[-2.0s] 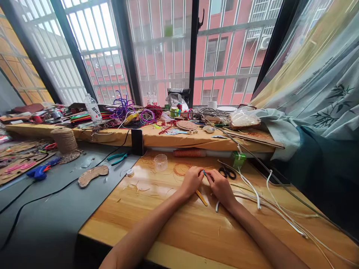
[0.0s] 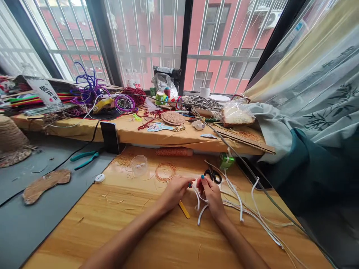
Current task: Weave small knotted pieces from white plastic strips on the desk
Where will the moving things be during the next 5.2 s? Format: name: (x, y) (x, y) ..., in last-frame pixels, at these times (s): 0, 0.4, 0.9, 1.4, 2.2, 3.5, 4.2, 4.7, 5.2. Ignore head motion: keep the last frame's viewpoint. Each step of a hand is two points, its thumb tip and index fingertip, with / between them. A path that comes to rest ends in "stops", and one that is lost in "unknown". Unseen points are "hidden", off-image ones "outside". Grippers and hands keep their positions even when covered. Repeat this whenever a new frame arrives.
white knotted plastic strip piece: (196, 190) (195, 191) (196, 189) (198, 191) (195, 192) (199, 191) (185, 194) (181, 190) (181, 190)
left hand: (189, 183)/(196, 180) (187, 182)/(192, 180) (191, 185)/(193, 186) (192, 182)/(188, 190) (190, 184)/(192, 178) (193, 187)/(194, 189) (187, 182)/(186, 188) (184, 174)/(182, 179) (184, 173)/(180, 179)
right hand: (202, 176)/(198, 186) (203, 176)/(198, 184) (203, 176)/(196, 177) (205, 176)/(197, 181) (202, 176)/(197, 185) (207, 175)/(203, 183) (195, 182)/(194, 195) (191, 183)/(194, 197) (188, 183)/(195, 195)

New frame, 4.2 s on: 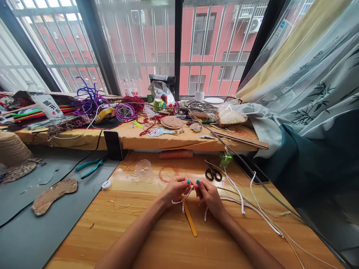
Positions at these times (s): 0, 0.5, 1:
left hand: (190, 181)/(189, 187) (186, 174)/(185, 179) (186, 173)/(183, 180)

